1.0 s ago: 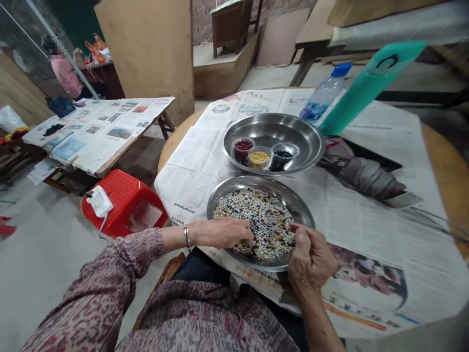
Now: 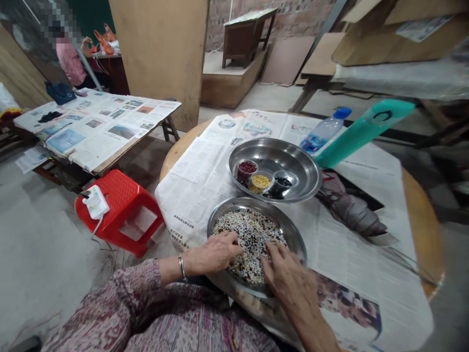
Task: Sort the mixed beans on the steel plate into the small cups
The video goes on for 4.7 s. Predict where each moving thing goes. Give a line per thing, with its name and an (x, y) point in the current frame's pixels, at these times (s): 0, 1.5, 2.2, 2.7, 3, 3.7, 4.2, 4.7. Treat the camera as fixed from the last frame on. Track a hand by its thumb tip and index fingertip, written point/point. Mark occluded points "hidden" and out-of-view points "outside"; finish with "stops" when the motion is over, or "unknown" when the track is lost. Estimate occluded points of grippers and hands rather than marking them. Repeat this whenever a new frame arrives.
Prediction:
left hand: (234, 257)/(237, 256) (233, 259)/(231, 255) (231, 253)/(227, 254) (233, 254)/(227, 255) (234, 254)/(227, 255) (238, 258)/(232, 248) stops
right hand: (265, 255)/(263, 244) (262, 180)/(262, 181) (253, 218)/(252, 215) (255, 273)/(251, 280) (254, 227)/(251, 221) (271, 240)/(266, 235) (236, 266)/(227, 267) (258, 223)/(251, 216)

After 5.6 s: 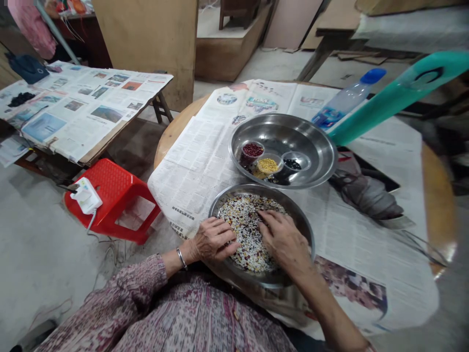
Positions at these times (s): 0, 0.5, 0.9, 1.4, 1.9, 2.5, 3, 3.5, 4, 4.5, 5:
black beans: hidden hidden hidden hidden hidden hidden hidden hidden hidden (296, 169) (287, 163)
right hand: (259, 222)/(254, 211) (235, 238)/(228, 240) (253, 239)/(246, 238) (233, 236)/(224, 227) (250, 233)/(245, 228) (237, 254)/(229, 240) (254, 222)/(251, 210) (258, 228)/(247, 220) (244, 234)/(234, 227) (296, 169)/(297, 169) (285, 161)/(290, 165)

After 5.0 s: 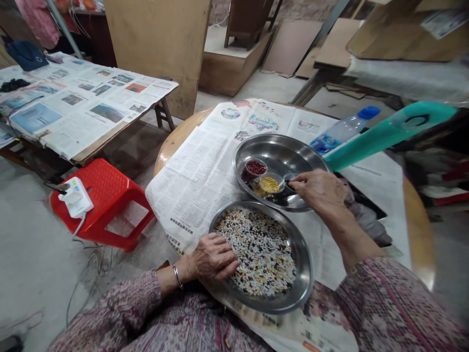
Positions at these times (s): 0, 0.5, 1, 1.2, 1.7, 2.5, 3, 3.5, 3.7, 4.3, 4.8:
right hand: (286, 181)/(290, 185) (240, 261)/(237, 267) (230, 228)/(229, 218) (243, 245)/(239, 247) (257, 246)/(253, 236) (244, 264)/(231, 260) (242, 236)/(233, 232) (265, 253)/(261, 252) (265, 275)/(264, 263) (261, 238)/(253, 232) (251, 249)/(242, 242)

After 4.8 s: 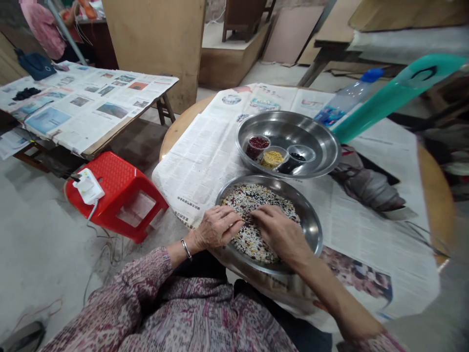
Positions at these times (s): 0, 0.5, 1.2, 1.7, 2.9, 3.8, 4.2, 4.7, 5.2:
left hand: (242, 224)/(240, 223) (242, 223)/(240, 223) (241, 220)/(240, 221) (239, 219)/(239, 219) (247, 248)/(249, 245) (268, 256)/(266, 252) (279, 219)/(280, 219) (259, 244)/(259, 242) (247, 205)/(252, 209)
right hand: (257, 219)/(248, 215) (248, 216)/(244, 217) (263, 214)/(259, 212) (253, 209)/(239, 205) (277, 231)/(272, 228) (295, 234)/(287, 220) (297, 233)/(289, 219) (291, 233)/(285, 221) (290, 233)/(285, 221)

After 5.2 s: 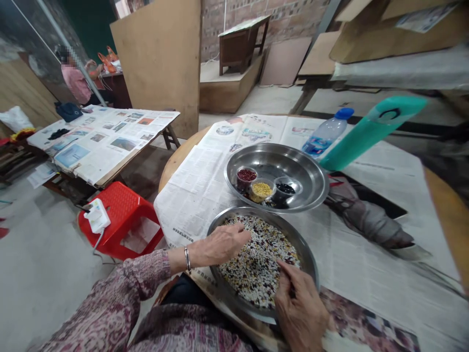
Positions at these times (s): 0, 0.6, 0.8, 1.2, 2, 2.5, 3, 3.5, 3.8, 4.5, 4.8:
left hand: (239, 240)/(244, 244) (251, 178)/(251, 180) (250, 178)/(249, 180) (249, 174)/(248, 178) (244, 274)/(242, 275) (253, 256)/(255, 258) (280, 271)/(288, 265) (239, 262)/(239, 242) (261, 261)/(270, 264) (262, 277)/(269, 277) (257, 241)/(263, 231)
right hand: (282, 274)/(276, 260) (281, 273)/(277, 259) (280, 273)/(277, 260) (280, 274)/(277, 260) (281, 273)/(276, 260) (280, 273)/(274, 260) (296, 277)/(292, 260) (289, 275)/(288, 261) stops

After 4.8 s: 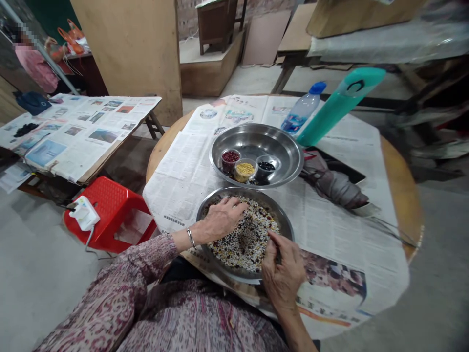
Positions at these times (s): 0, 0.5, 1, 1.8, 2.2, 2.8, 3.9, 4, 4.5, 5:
left hand: (242, 218)/(247, 209) (256, 237)/(261, 237) (234, 251)/(237, 251) (253, 221)/(261, 222) (227, 252)/(230, 256) (250, 225)/(254, 225) (238, 257)/(237, 241) (242, 254)/(244, 247) (225, 236)/(227, 239) (229, 240)/(229, 240)
right hand: (271, 243)/(267, 232) (274, 244)/(272, 232) (271, 244)/(269, 233) (270, 244)/(268, 234) (269, 244)/(267, 234) (270, 244)/(268, 234) (271, 244)/(269, 234) (271, 245)/(268, 234) (256, 242)/(254, 235) (245, 170)/(245, 170)

